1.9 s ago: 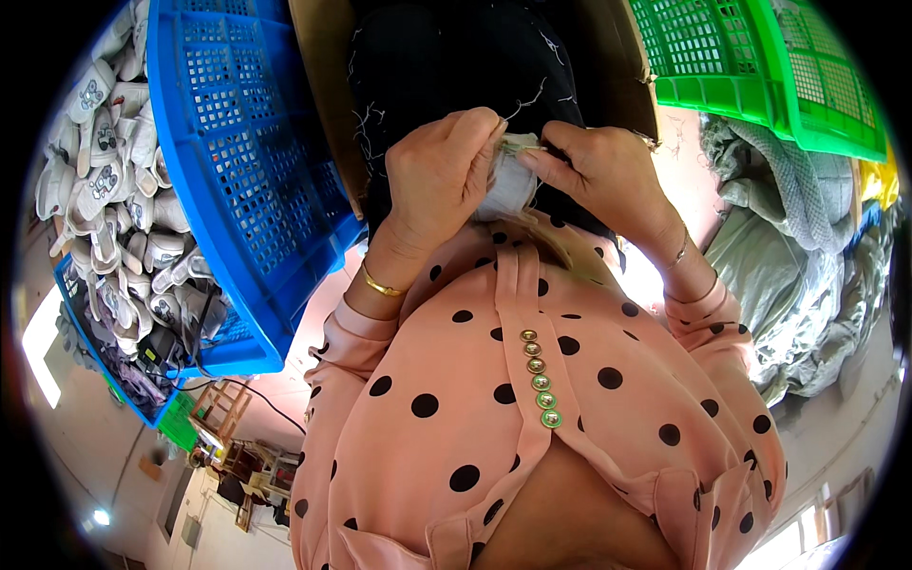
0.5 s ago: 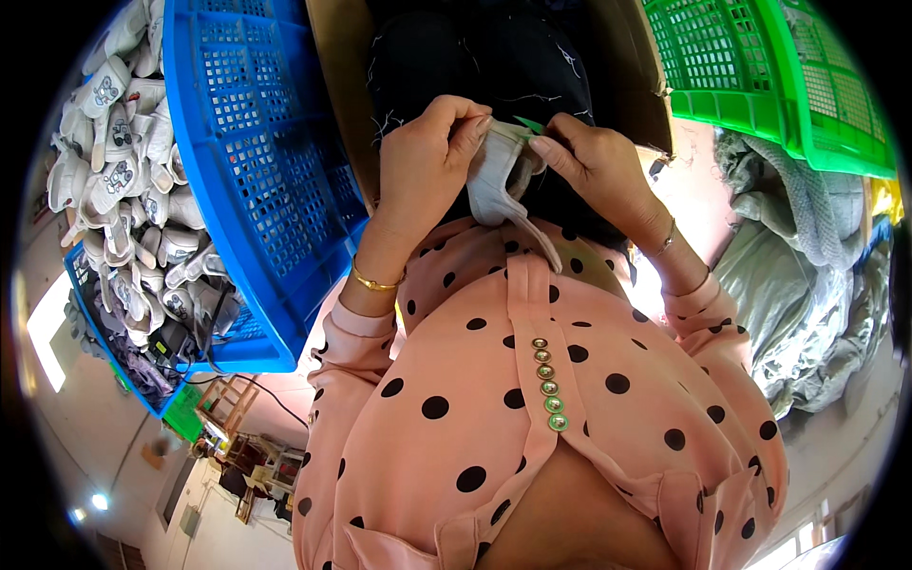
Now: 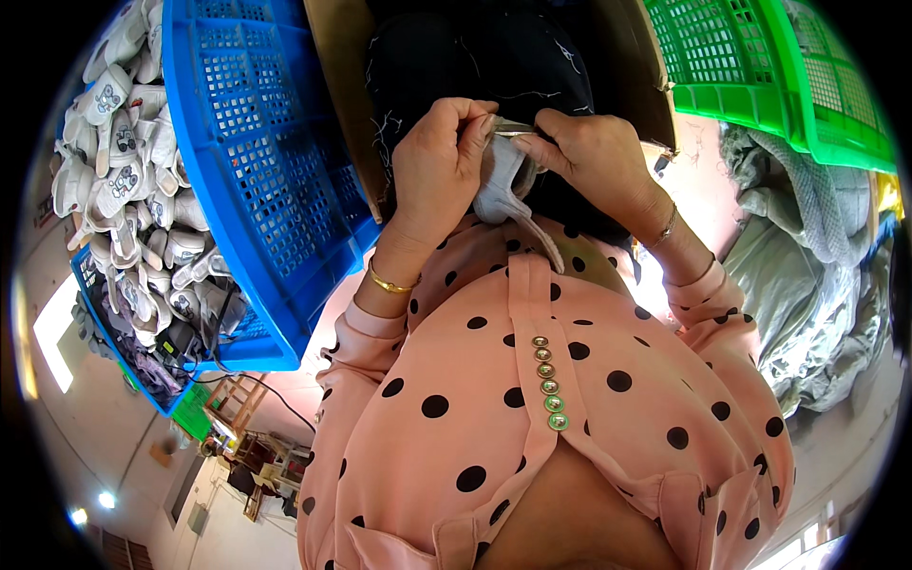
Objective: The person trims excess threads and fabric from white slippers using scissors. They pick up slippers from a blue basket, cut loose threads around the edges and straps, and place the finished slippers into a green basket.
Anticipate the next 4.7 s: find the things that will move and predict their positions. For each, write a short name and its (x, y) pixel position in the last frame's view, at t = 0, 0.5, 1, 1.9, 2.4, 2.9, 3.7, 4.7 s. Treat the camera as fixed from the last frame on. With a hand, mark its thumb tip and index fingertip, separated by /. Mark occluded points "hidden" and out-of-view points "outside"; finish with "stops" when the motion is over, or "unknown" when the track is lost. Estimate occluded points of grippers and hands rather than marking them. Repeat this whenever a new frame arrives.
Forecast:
white slipper with strap and cartoon print: (502, 178) (506, 180) (527, 168) (514, 174) (521, 177) stops
small thread scissors: (519, 128) (516, 128) (555, 114) (554, 121) (554, 123) (554, 121) (546, 124) (525, 136)
left hand: (486, 117)/(477, 114) (490, 113)/(477, 113) (486, 159)/(492, 129) (470, 150)/(472, 129) (503, 159)/(497, 151) (504, 160)/(499, 152) (501, 153)/(501, 152) (489, 144)/(496, 147)
right hand: (518, 146)/(558, 143) (513, 140)/(552, 141) (539, 150)/(526, 106) (524, 147)/(537, 115) (525, 148)/(539, 118) (526, 148)/(540, 116) (532, 147)/(549, 118) (536, 146)/(564, 123)

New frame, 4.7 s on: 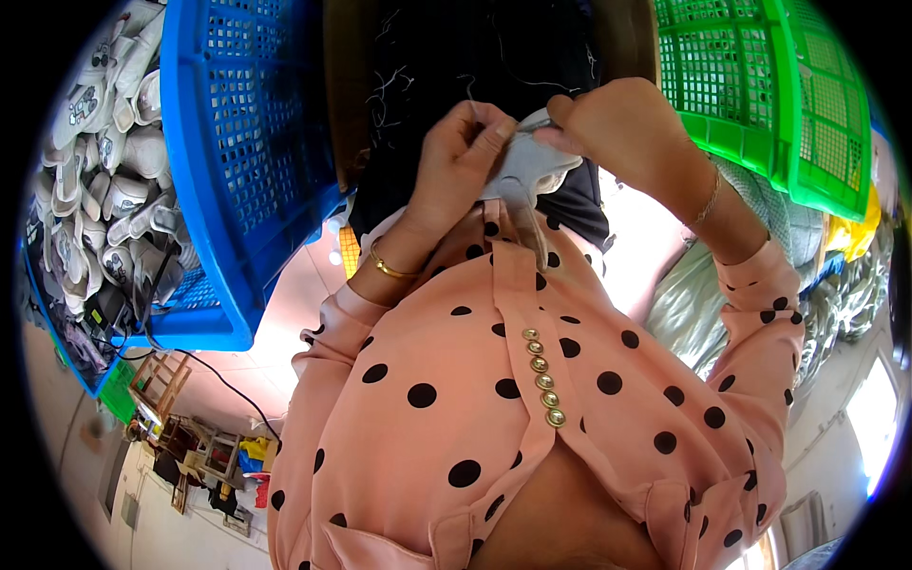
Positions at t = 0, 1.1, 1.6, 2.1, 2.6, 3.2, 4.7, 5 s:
white slipper with strap and cartoon print: (530, 164) (505, 138) (519, 132) (495, 132) (524, 143) (554, 137) (523, 185) (528, 182)
small thread scissors: (540, 123) (551, 101) (528, 75) (537, 80) (596, 112) (599, 107) (594, 144) (590, 138)
left hand: (505, 122)/(508, 127) (394, 103)/(403, 84) (491, 153)/(505, 136) (386, 17)/(433, 30) outside (521, 171)/(540, 153) (545, 138)/(546, 132) (548, 139)/(551, 133)
right hand: (551, 134)/(581, 120) (538, 124)/(544, 84) (521, 94)/(546, 76) (526, 100)/(542, 70) (582, 130)/(602, 118) (583, 120)/(601, 104) (605, 160)/(644, 154) (629, 160)/(634, 148)

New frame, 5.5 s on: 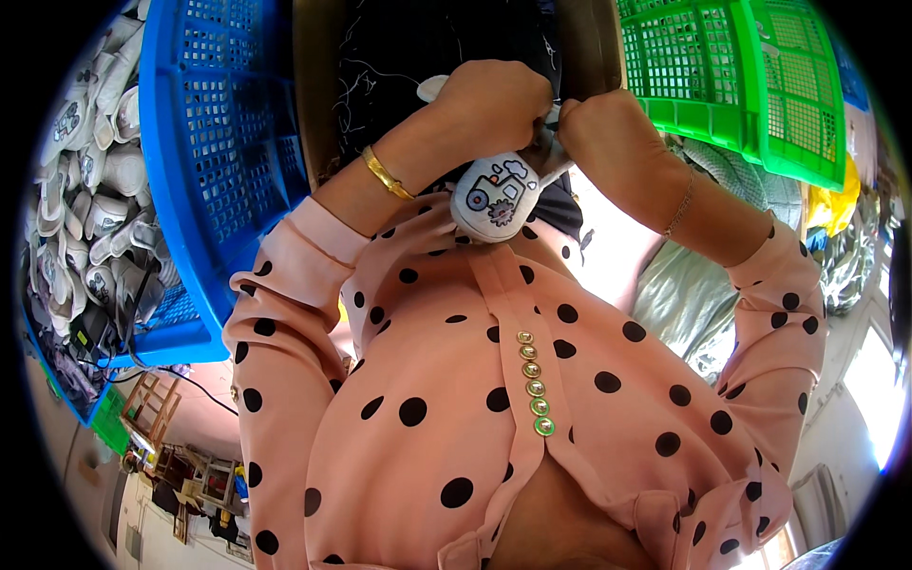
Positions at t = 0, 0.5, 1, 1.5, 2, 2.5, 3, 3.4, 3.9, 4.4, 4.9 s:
white slipper with strap and cartoon print: (507, 180) (504, 181) (504, 183) (504, 179) (506, 160) (486, 200) (483, 204) (468, 198) (464, 198) (465, 201) (488, 174)
small thread scissors: (554, 123) (556, 126) (550, 134) (543, 143) (577, 141) (523, 145) (502, 131) (498, 129) (499, 167) (478, 164) (487, 129)
left hand: (521, 128)/(524, 121) (518, 131)/(521, 126) (520, 133)/(523, 126) (464, 45)/(475, 22) (498, 199)/(504, 173) (486, 205)/(483, 186) (478, 189)/(481, 179) (450, 159)/(450, 162) (438, 153)/(444, 159) (434, 159)/(438, 160) (487, 209)/(484, 195)
right hand: (601, 144)/(597, 146) (594, 149)/(591, 148) (597, 156)/(590, 152) (558, 154)/(587, 145) (548, 156)/(562, 123) (506, 162)/(512, 153) (489, 150)/(492, 152) (475, 148)/(489, 147) (494, 191)/(527, 161) (484, 179)/(516, 160) (487, 137)/(499, 149)

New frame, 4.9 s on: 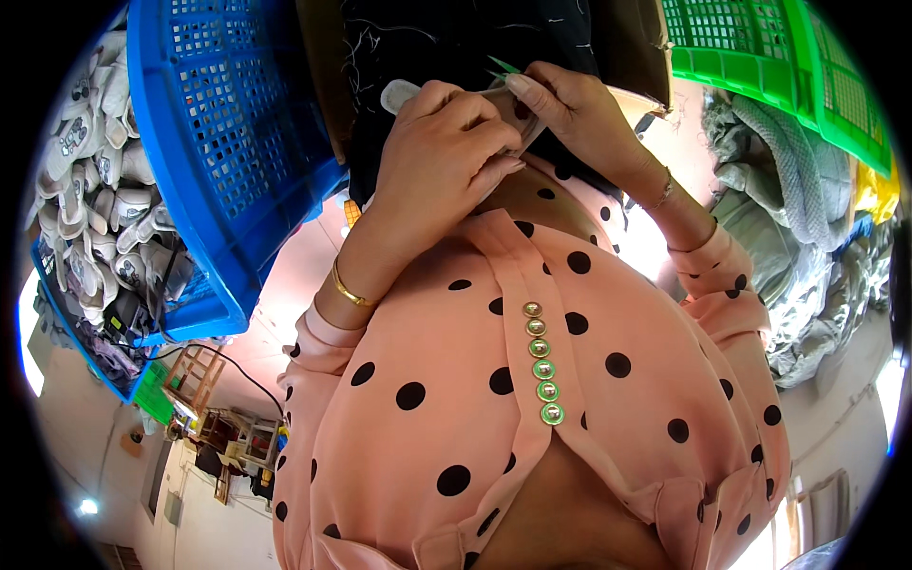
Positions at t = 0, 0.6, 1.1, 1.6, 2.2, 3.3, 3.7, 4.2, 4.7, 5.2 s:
white slipper with strap and cartoon print: (513, 125) (475, 142) (474, 139) (471, 139) outside (471, 61) (520, 136) (505, 189) stops
small thread scissors: (510, 77) (506, 79) (497, 72) (522, 111) outside (514, 101) (567, 79) (554, 133) (534, 135) (527, 135)
left hand: (513, 163)/(509, 148) (376, 77)/(357, 59) (431, 91)/(418, 89) (475, 117)/(465, 105) (406, 31)/(387, 31) (469, 71)/(488, 62) (492, 104)/(480, 75) (492, 147)/(499, 141) (484, 144)/(495, 141) (484, 143)/(495, 140)
right hand: (509, 85)/(527, 99) (505, 90)/(519, 103) (501, 83)/(517, 98) (499, 154)/(523, 106) outside (527, 89)/(517, 50) (535, 90)/(534, 74) (534, 152)/(556, 125) (532, 156)/(580, 135) (527, 153)/(574, 136)

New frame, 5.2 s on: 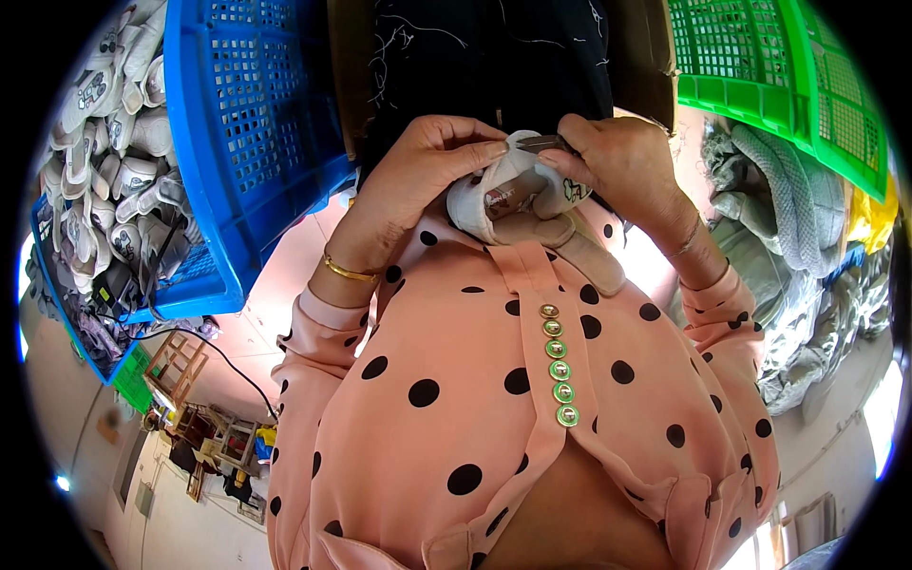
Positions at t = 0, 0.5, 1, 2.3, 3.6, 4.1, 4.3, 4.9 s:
small thread scissors: (542, 142) (543, 142) (540, 142) (532, 134) (559, 121) (555, 138) (546, 138) (542, 141)
left hand: (502, 145)/(511, 145) (499, 145)/(508, 143) (500, 142)/(512, 143) (504, 143)/(516, 142) (516, 133)/(517, 131) (500, 129)/(511, 133) stops
right hand: (541, 159)/(585, 147) (543, 158)/(588, 147) (539, 159)/(583, 148) (531, 137)/(541, 115) (538, 134)/(542, 128) (544, 158)/(590, 147) (540, 156)/(588, 150) (537, 157)/(584, 151)

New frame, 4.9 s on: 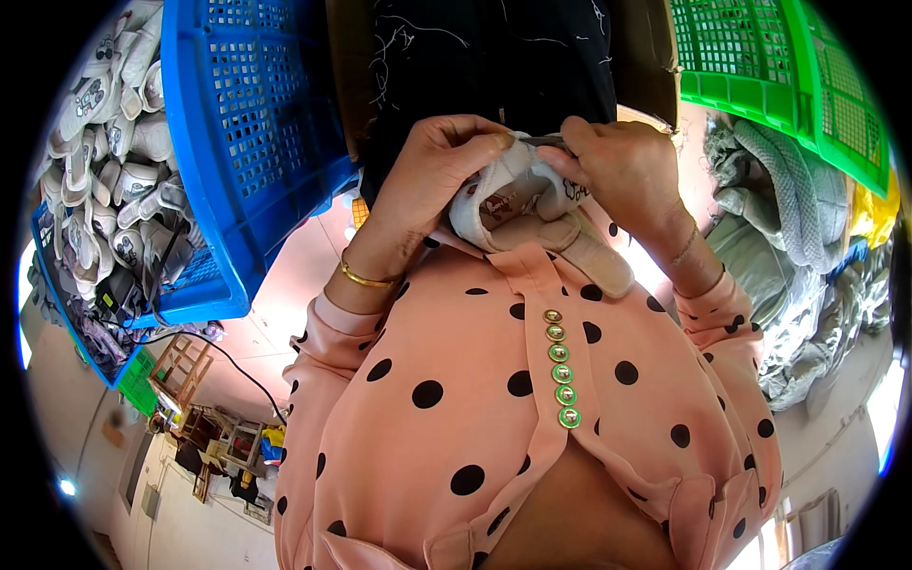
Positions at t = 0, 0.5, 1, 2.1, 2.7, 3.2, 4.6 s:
white slipper with strap and cartoon print: (514, 194) (517, 198) (530, 135) (529, 121) (529, 125) (529, 124) (518, 132)
small thread scissors: (546, 141) (540, 132) (565, 73) (581, 88) (545, 108) (534, 112) (563, 96)
left hand: (504, 136)/(513, 137) (509, 146)/(519, 143) (506, 88)/(512, 68) (515, 119)/(517, 104) (520, 112)/(521, 103) (519, 118)/(520, 107) (488, 121)/(489, 103)
right hand: (541, 157)/(589, 151) (533, 148)/(539, 124) (532, 86)/(539, 89) (563, 104)/(591, 99) (572, 119)/(587, 117) (590, 127)/(583, 127) (534, 107)/(555, 109)

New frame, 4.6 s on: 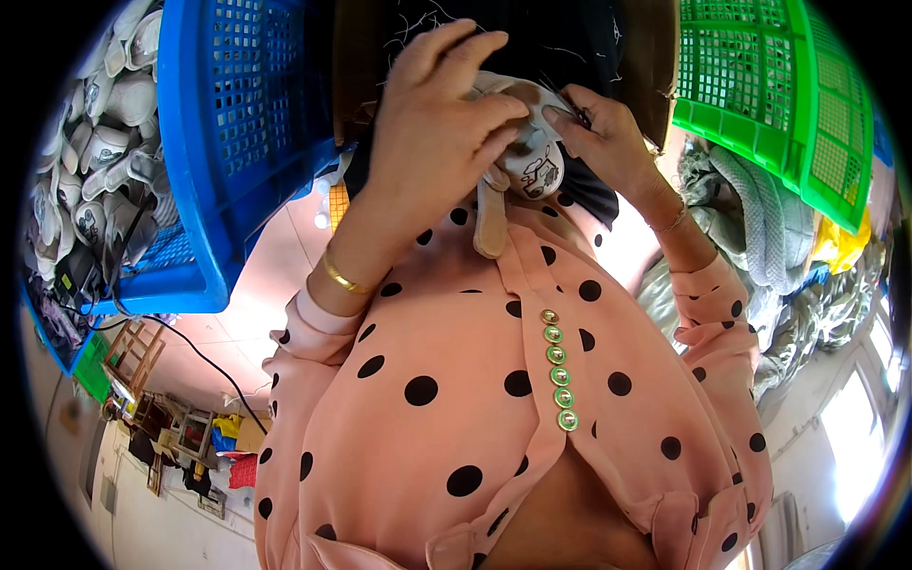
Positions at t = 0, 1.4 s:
white slipper with strap and cartoon print: (527, 140) (558, 58)
small thread scissors: (573, 110) (652, 94)
left hand: (504, 126)/(509, 108) (490, 59)/(501, 46)
right hand: (543, 116)/(561, 121) (615, 86)/(611, 108)

